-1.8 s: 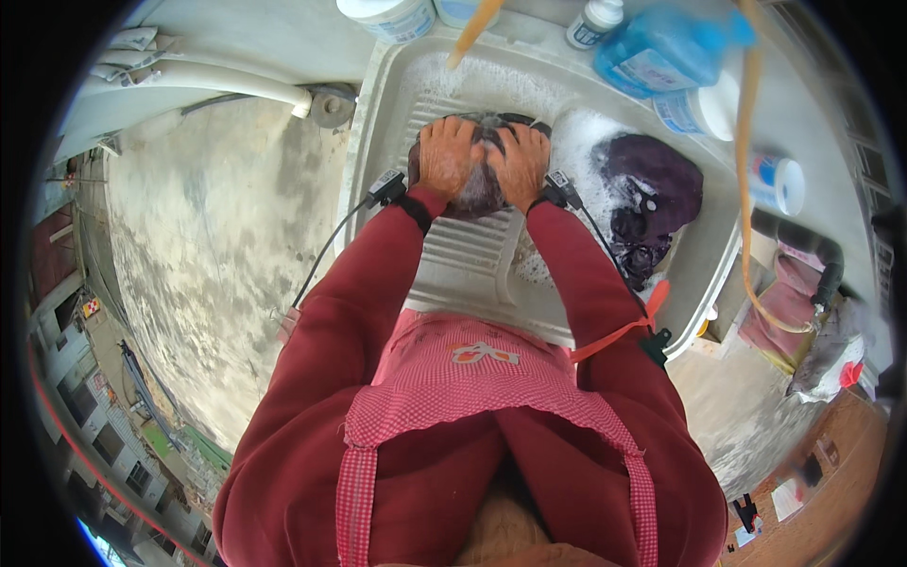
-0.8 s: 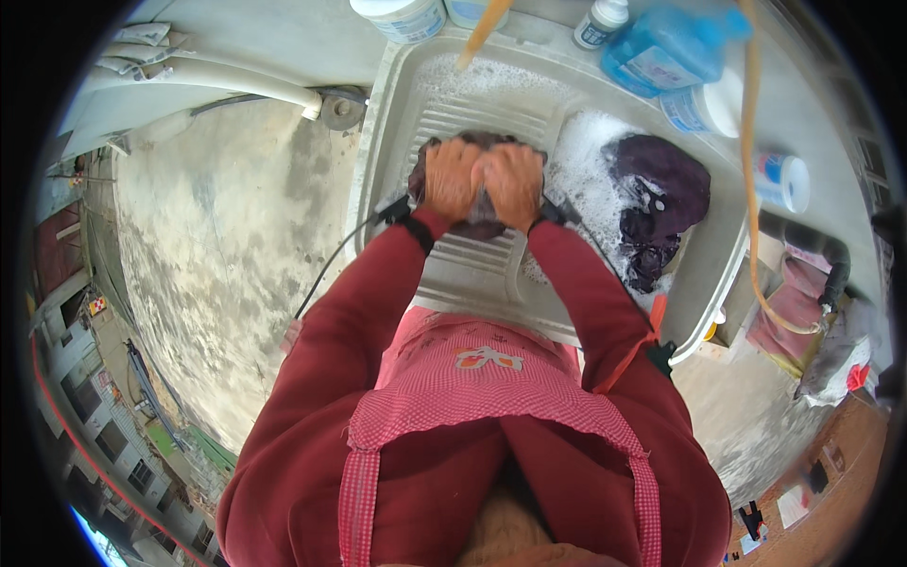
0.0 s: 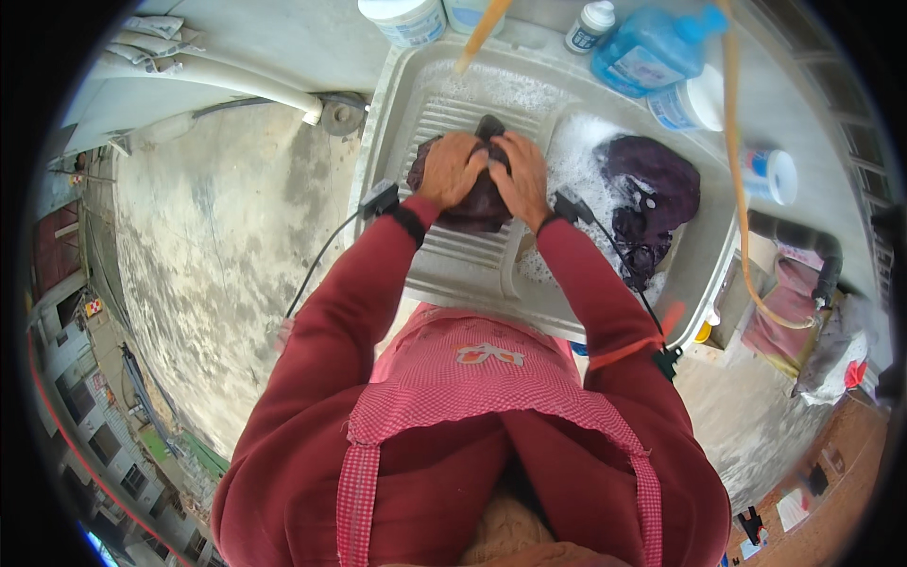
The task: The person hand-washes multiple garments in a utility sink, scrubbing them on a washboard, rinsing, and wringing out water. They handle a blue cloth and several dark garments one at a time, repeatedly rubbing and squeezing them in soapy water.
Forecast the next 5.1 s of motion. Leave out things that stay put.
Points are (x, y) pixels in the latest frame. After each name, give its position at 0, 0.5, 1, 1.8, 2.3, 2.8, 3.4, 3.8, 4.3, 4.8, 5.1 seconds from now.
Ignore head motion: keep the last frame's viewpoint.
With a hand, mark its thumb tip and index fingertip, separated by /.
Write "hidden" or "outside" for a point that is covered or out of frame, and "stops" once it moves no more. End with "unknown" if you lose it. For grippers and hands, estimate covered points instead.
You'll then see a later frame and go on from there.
dark maroon garment: (476, 181) (471, 184) (476, 166) (469, 201) (467, 207) (469, 201) (471, 196) (475, 176) (586, 193) (582, 204) (567, 204)
left hand: (486, 162)/(480, 143) (482, 158)/(474, 143) (480, 140)/(465, 120) (481, 195)/(474, 170) (482, 215)/(474, 189) (481, 215)/(464, 180) (477, 170)/(468, 164) (482, 133)/(464, 150) (542, 135)/(544, 133) (540, 193)/(539, 177) (526, 203)/(529, 195)
right hand: (488, 168)/(498, 141) (490, 159)/(494, 140) (483, 140)/(492, 127) (483, 183)/(484, 173) (480, 203)/(478, 190) (476, 212)/(480, 191) (484, 167)/(484, 174) (494, 140)/(495, 144) (658, 227)/(645, 222) (553, 259)/(557, 229) (545, 261)/(545, 247)

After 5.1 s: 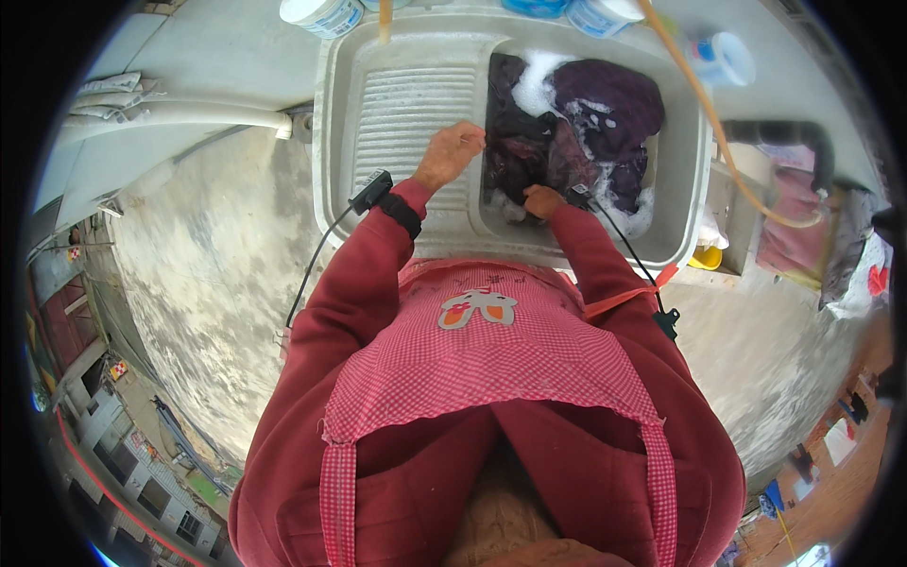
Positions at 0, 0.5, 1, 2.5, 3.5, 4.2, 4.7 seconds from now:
dark maroon garment: (533, 145) (613, 137) (554, 152) (580, 168) (571, 139) (567, 168) (615, 190)
left hand: (479, 143)/(482, 136) (505, 154)/(509, 115) (463, 130)/(473, 122) (507, 216)/(511, 194) (507, 103)/(511, 96) (519, 163)/(526, 152) (587, 164)/(593, 136)
right hand: (524, 205)/(522, 192) (716, 106)/(700, 77) (654, 165)/(649, 152) (646, 175)/(645, 162) (560, 171)/(556, 157) (586, 184)/(581, 187) (705, 193)/(696, 188)

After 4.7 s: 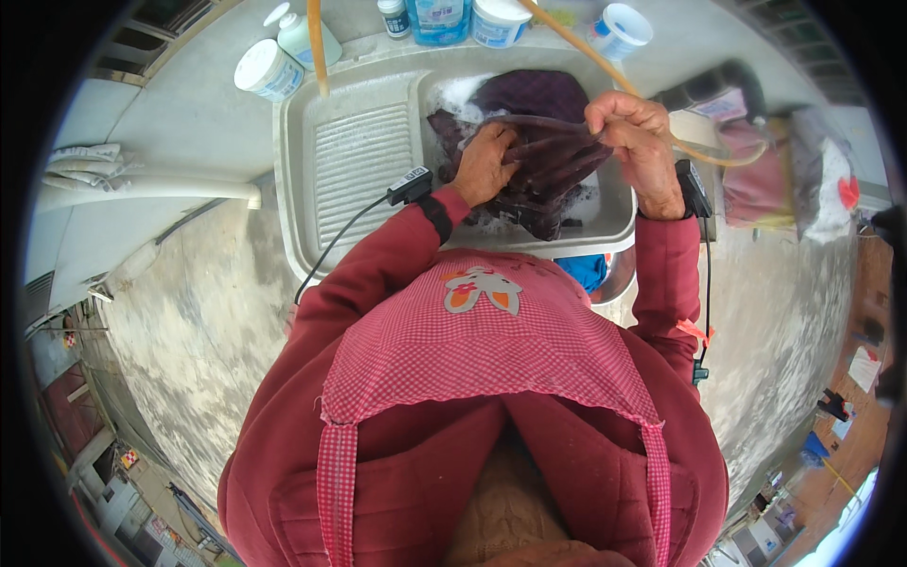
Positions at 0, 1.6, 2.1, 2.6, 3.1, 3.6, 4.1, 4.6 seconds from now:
dark maroon garment: (539, 167) (513, 71) (504, 164) (499, 160) (450, 52) (376, 125) (357, 136) (366, 155)
left hand: (516, 158)/(514, 131) (484, 7)/(504, 16) (485, 206)/(479, 198) (426, 182)/(428, 164) (478, 147)/(427, 71) (316, 124)/(337, 106) (330, 169)/(327, 152) (379, 169)/(363, 152)
right hand: (608, 131)/(596, 129) (628, 60)/(621, 25) (514, 221)/(502, 209) (538, 169)/(533, 170) outside (473, 121)/(476, 86) (390, 148)/(390, 119) (382, 161)/(379, 147)

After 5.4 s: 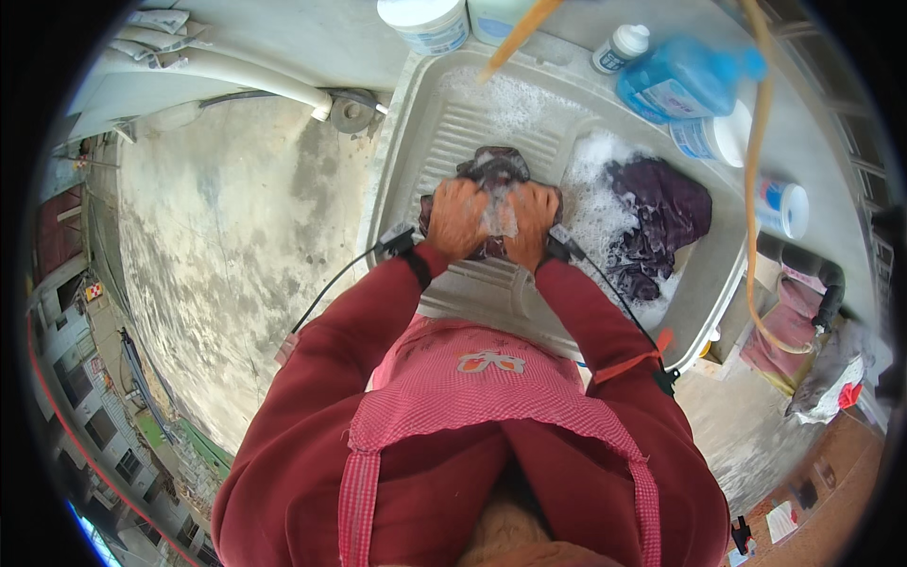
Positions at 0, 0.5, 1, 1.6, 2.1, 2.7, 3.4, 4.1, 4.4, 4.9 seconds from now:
dark maroon garment: (493, 198) (490, 205) (491, 194) (487, 212) (487, 214) (490, 206) (496, 178) (490, 214) (495, 179) (488, 208)
left hand: (495, 216)/(485, 193) (491, 239)/(495, 210) (495, 214)/(491, 195) (490, 244)/(494, 218) (496, 237)/(493, 212) (498, 213)/(492, 191) (499, 163)/(495, 147) (497, 215)/(489, 195) (498, 161)/(493, 144) (495, 215)/(485, 195)
right hand: (501, 206)/(505, 189) (496, 229)/(505, 201) (501, 212)/(505, 192) (492, 236)/(497, 212) (491, 231)/(499, 203) (496, 205)/(502, 181) (512, 153)/(517, 139) (498, 205)/(504, 182) (506, 151)/(508, 146) (500, 212)/(506, 200)

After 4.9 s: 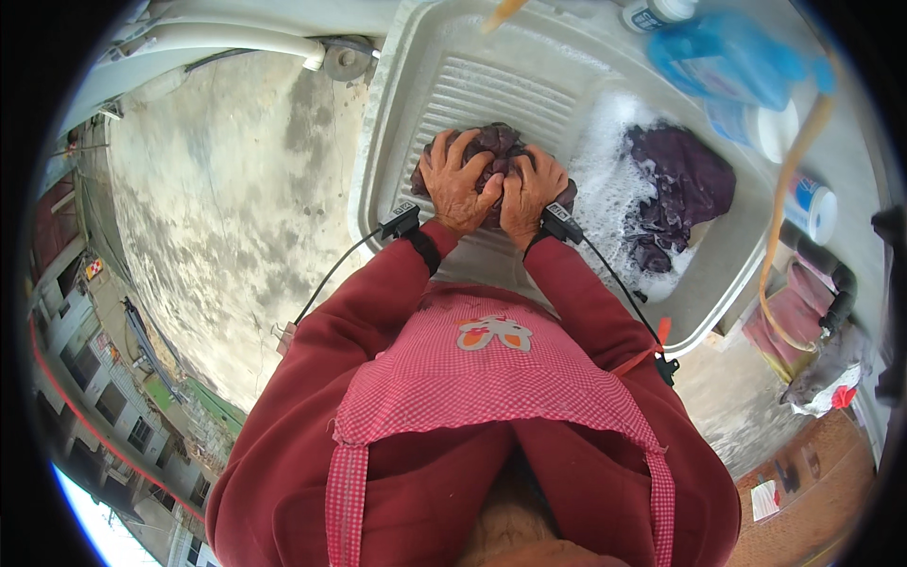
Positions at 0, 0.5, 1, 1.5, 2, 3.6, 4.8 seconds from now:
dark maroon garment: (493, 170) (502, 163) (499, 150) (579, 186) (603, 143) (615, 192) (509, 115)
left hand: (501, 178)/(490, 155) (508, 148)/(501, 140) (505, 110)/(492, 115) (621, 108)/(615, 81) (509, 191)/(513, 143) (520, 199)/(518, 120) (443, 141)/(423, 102)
right hand: (507, 175)/(513, 161) (510, 154)/(513, 148) (514, 126)/(520, 119) (593, 221)/(627, 203) (571, 217)/(581, 182) (641, 199)/(633, 187) (569, 151)/(574, 110)

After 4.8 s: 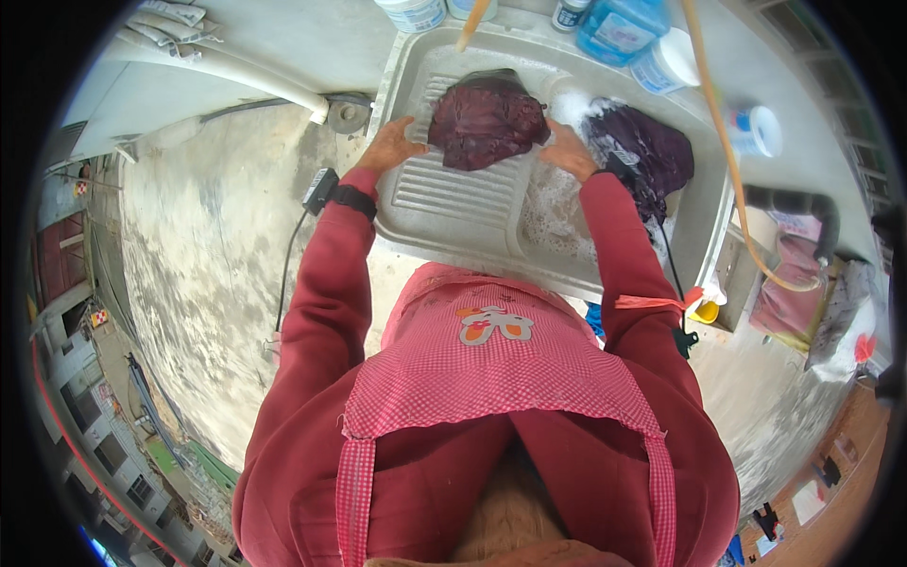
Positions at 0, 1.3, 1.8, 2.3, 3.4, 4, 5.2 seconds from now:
dark maroon garment: (486, 120) (485, 131) (481, 147) (477, 169) (477, 157) (477, 158) (486, 149)
left hand: (434, 137)/(417, 114) (481, 104)/(475, 93) (480, 143)/(473, 132) (477, 180)/(476, 164) (481, 155)/(476, 140) (484, 163)/(473, 149) (487, 115)/(479, 113)
right hand: (539, 141)/(537, 109) (485, 107)/(492, 90) (485, 139)/(488, 126) (481, 169)/(480, 148) (481, 156)/(479, 143) (485, 162)/(486, 151) (498, 109)/(490, 114)

